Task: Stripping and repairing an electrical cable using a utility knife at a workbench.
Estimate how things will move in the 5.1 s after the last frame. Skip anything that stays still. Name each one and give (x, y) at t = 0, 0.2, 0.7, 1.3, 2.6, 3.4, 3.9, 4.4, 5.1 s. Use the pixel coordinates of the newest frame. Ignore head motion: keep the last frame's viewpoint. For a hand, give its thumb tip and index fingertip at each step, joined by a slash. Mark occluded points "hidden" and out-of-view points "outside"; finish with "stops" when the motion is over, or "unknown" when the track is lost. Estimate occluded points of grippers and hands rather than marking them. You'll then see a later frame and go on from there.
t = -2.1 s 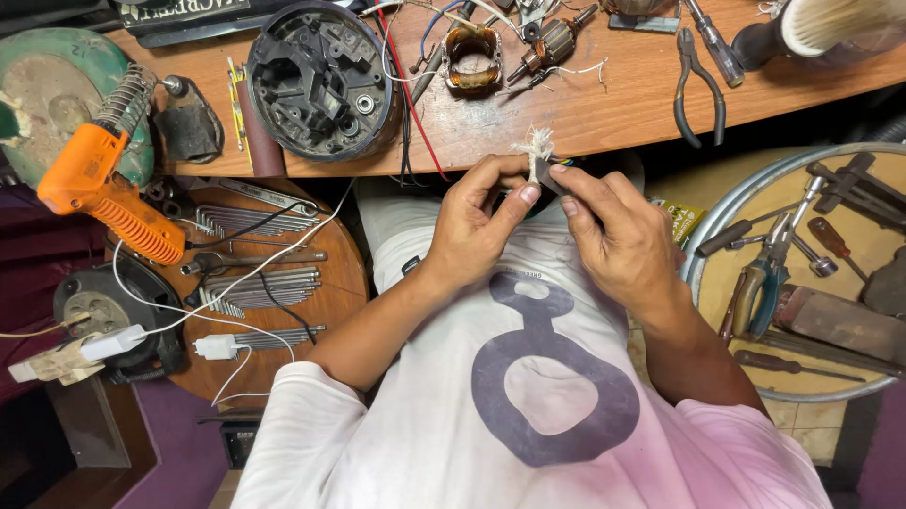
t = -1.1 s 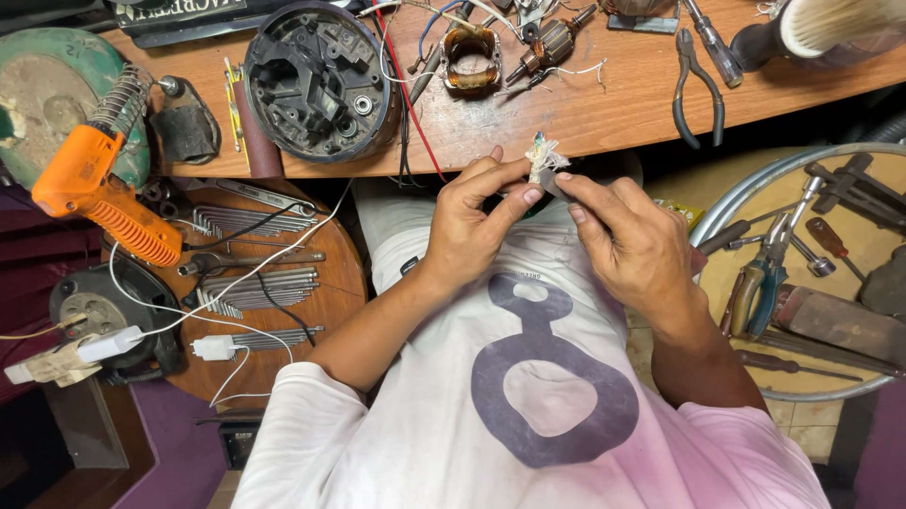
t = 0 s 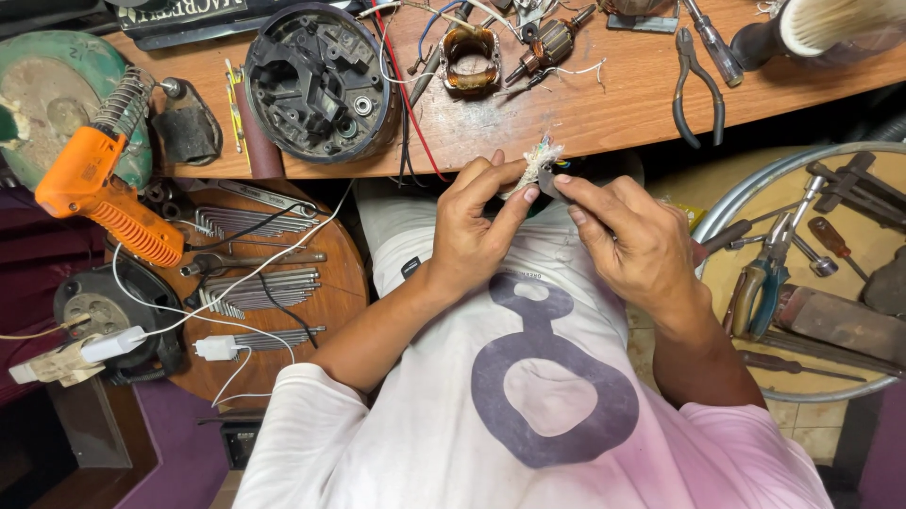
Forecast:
red-handled utility knife: (623, 216) (623, 218) (606, 216) (601, 203) (620, 224) (618, 207) (657, 191) (610, 215) (611, 191)
frayed white cable with multicolored wires: (537, 164) (537, 163) (539, 155) (558, 174) (544, 159) (535, 157) (502, 161) (536, 162) (556, 172)
left hand: (537, 188)/(536, 165) (537, 186)/(535, 162) (538, 181)/(538, 161) (548, 195)/(553, 176) (542, 188)/(543, 160) (548, 175)/(530, 166) (534, 177)/(490, 177) (535, 186)/(529, 180) (557, 193)/(551, 179)
right hand: (576, 206)/(556, 181) (577, 208)/(558, 181) (571, 197)/(558, 171) (556, 182)/(565, 182) (580, 213)/(561, 184) (570, 191)/(558, 166) (621, 170)/(608, 139) (571, 204)/(552, 178) (565, 189)/(572, 190)

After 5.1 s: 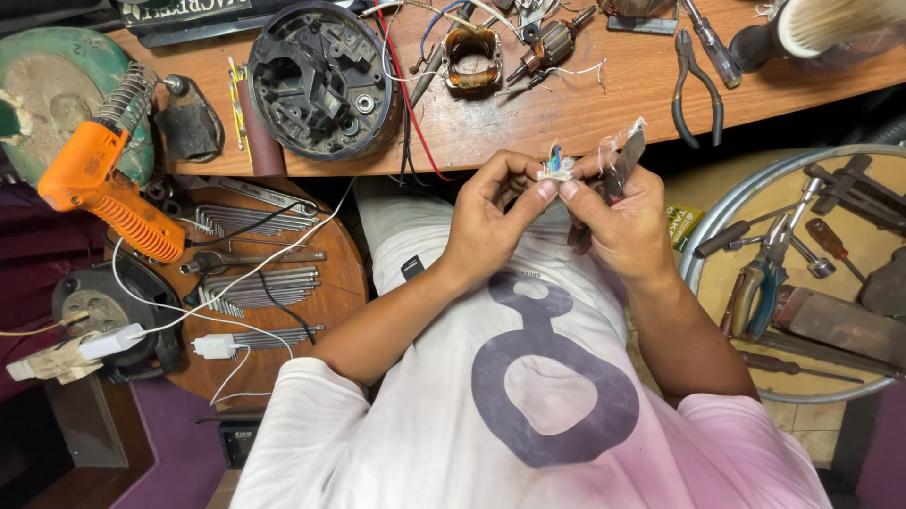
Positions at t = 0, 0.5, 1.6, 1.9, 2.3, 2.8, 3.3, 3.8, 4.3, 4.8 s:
red-handled utility knife: (610, 188) (600, 192) (618, 181) (603, 203) (605, 180) (599, 187) (629, 180) (624, 180) (620, 224) (628, 171)
frayed white cable with multicolored wires: (556, 168) (544, 174) (540, 162) (542, 161) (547, 172) (546, 184) (584, 174) (564, 155) (544, 142) (576, 164)
left hand: (557, 189)/(551, 175) (525, 173)/(534, 170) (534, 183)/(523, 158) (537, 178)/(531, 148) (530, 174)/(528, 162) (527, 170)/(533, 169) (570, 210)/(570, 197) (563, 195)/(559, 188) (548, 175)/(552, 173) (553, 195)/(569, 188)
right hand: (565, 185)/(571, 187) (604, 156)/(584, 140) (565, 181)/(576, 161) (554, 219)/(557, 212) (576, 163)/(572, 173) (563, 174)/(561, 182) (607, 161)/(596, 173) (570, 177)/(579, 171) (579, 250)/(583, 247) (591, 160)/(589, 170)

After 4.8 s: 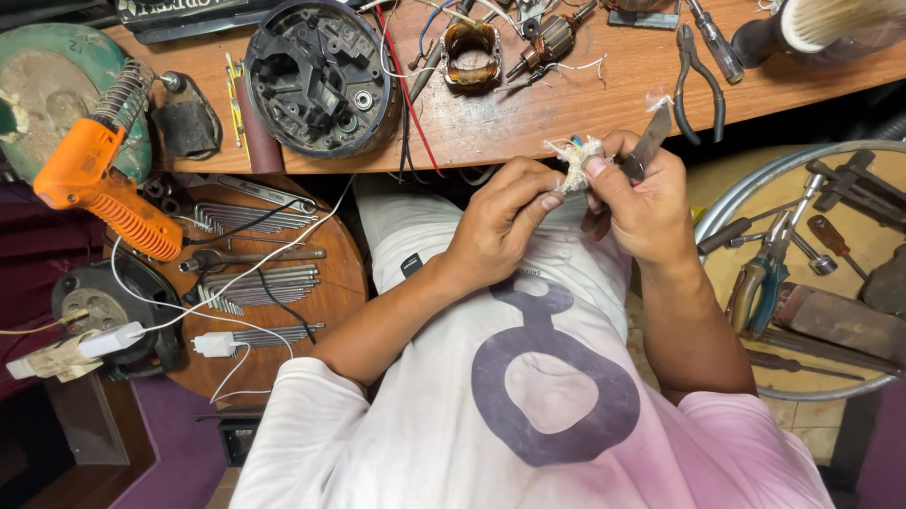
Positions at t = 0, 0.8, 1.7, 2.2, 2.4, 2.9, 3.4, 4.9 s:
red-handled utility knife: (628, 170) (621, 216) (616, 212) (628, 199) (632, 190) (601, 233) (614, 180) (636, 207)
frayed white cable with multicolored wires: (576, 163) (542, 146) (536, 152) (541, 162) (550, 160) (553, 156) (562, 167) (551, 166)
left hand: (553, 194)/(570, 186) (537, 178)/(540, 177) (540, 177)/(532, 185) (541, 188)/(548, 180) (533, 183)/(552, 180) (547, 191)/(553, 176) (553, 193)/(561, 197) (546, 191)/(553, 192)
right hand: (592, 158)/(590, 169) (579, 205)/(561, 176) (573, 203)/(555, 177) (597, 177)/(583, 142) (576, 183)/(594, 148) (553, 255)/(547, 251) (573, 173)/(575, 178) (586, 193)/(579, 160)

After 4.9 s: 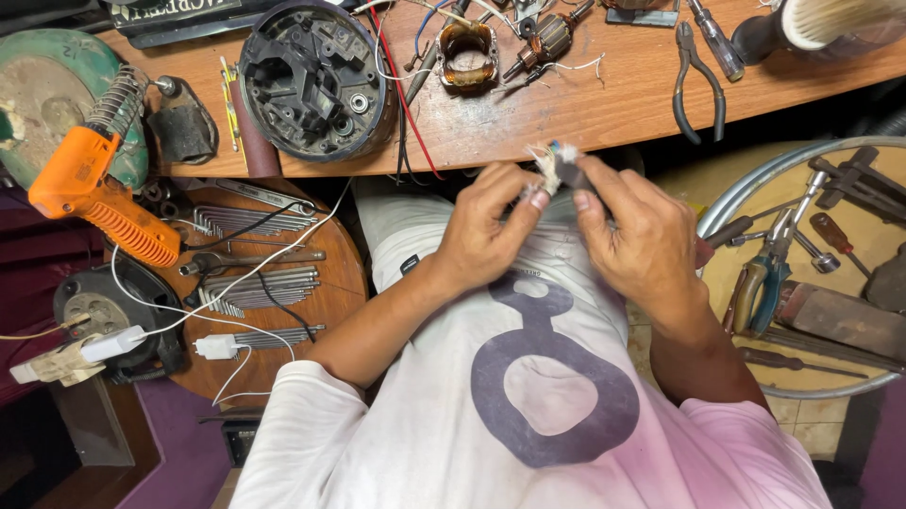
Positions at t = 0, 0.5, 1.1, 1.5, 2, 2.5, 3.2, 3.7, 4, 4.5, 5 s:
red-handled utility knife: (634, 211) (612, 191) (617, 181) (620, 177) (632, 167) (576, 105) (581, 112) stops
frayed white cable with multicolored wires: (548, 170) (560, 172) (556, 172) (563, 187) (522, 199) (510, 222) (571, 207) (555, 199) (551, 192) (565, 211) (478, 181)
left hand: (543, 194)/(550, 195) (554, 200)/(553, 204) (549, 194)/(554, 191) (553, 218)/(554, 207) (514, 192)/(519, 191) (495, 223)/(508, 219) (545, 241)/(557, 234) (536, 210)/(545, 208) (534, 203)/(534, 200) (542, 226)/(546, 236) (415, 196)/(432, 210)
right hand: (584, 196)/(577, 162) (572, 183)/(570, 174) (576, 177)/(576, 173) (566, 168)/(571, 151) (607, 166)/(611, 133) (550, 133)/(546, 90) (609, 180)/(627, 175) (583, 202)/(600, 172) (577, 209)/(588, 203) (634, 171)/(645, 181) (628, 189)/(613, 182)

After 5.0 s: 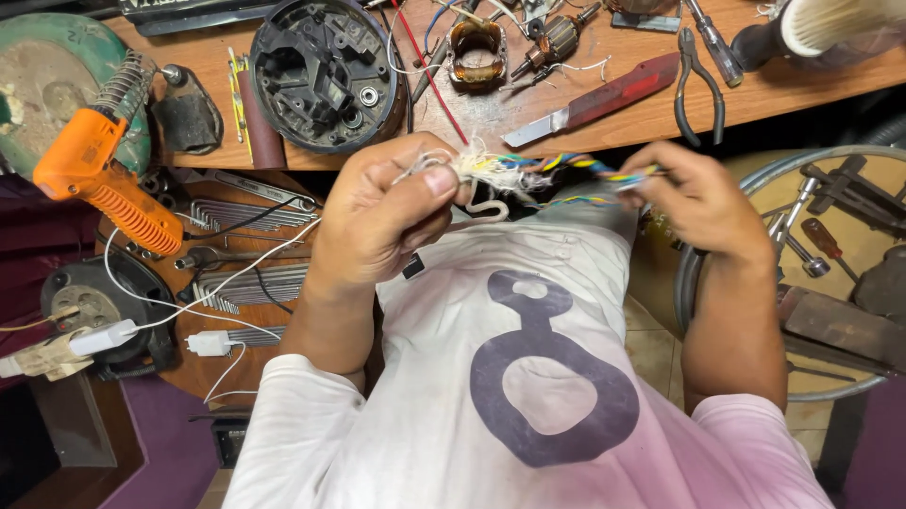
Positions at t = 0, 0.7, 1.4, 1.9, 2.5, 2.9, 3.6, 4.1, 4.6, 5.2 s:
frayed white cable with multicolored wires: (495, 168) (557, 149) (612, 225) (528, 174) (543, 248) (537, 217) (583, 205) (567, 214) (544, 189) (577, 197)
left hand: (442, 175)/(457, 189) (523, 176)/(529, 168) (587, 243)/(626, 231) (542, 221)/(559, 186) (535, 274)/(539, 270) (528, 256)/(537, 243) (563, 220)/(576, 224) (546, 231)/(556, 224) (516, 164)/(525, 169) (560, 204)/(569, 199)
right hand: (639, 183)/(623, 176) (853, 200)/(818, 191) (876, 96)/(890, 20) (594, 250)/(585, 245) (886, 284)/(899, 292) (787, 269)/(774, 203) (596, 206)/(601, 200) (605, 223)/(587, 207) (606, 221)/(618, 216) (628, 198)/(679, 176)

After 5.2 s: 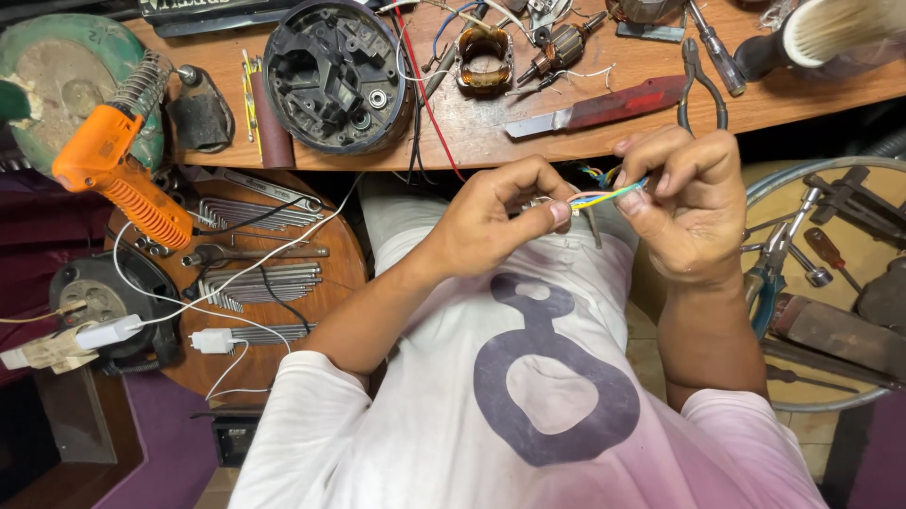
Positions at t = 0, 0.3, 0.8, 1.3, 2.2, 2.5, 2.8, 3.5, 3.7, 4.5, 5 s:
frayed white cable with multicolored wires: (573, 202) (549, 190) (562, 191) (558, 201) (557, 193) (559, 172) (569, 182) (556, 198) (557, 209) (559, 224) (538, 222)
left hand: (557, 209)/(565, 204) (540, 164)/(548, 162) (553, 193)/(555, 175) (547, 185)/(554, 186) (568, 214)/(558, 172) (523, 204)/(523, 198) (557, 197)/(563, 178) (544, 215)/(545, 200) (541, 218)/(544, 203) (548, 234)/(556, 219) (525, 227)/(531, 220)
right hand: (622, 203)/(671, 183) (581, 227)/(574, 238) (580, 190)/(579, 117) (572, 212)/(603, 94) (571, 200)/(646, 77) (575, 182)/(669, 68) (574, 178)/(666, 68) (580, 182)/(641, 75) (595, 182)/(619, 93) (578, 198)/(563, 181) (591, 225)/(591, 221)

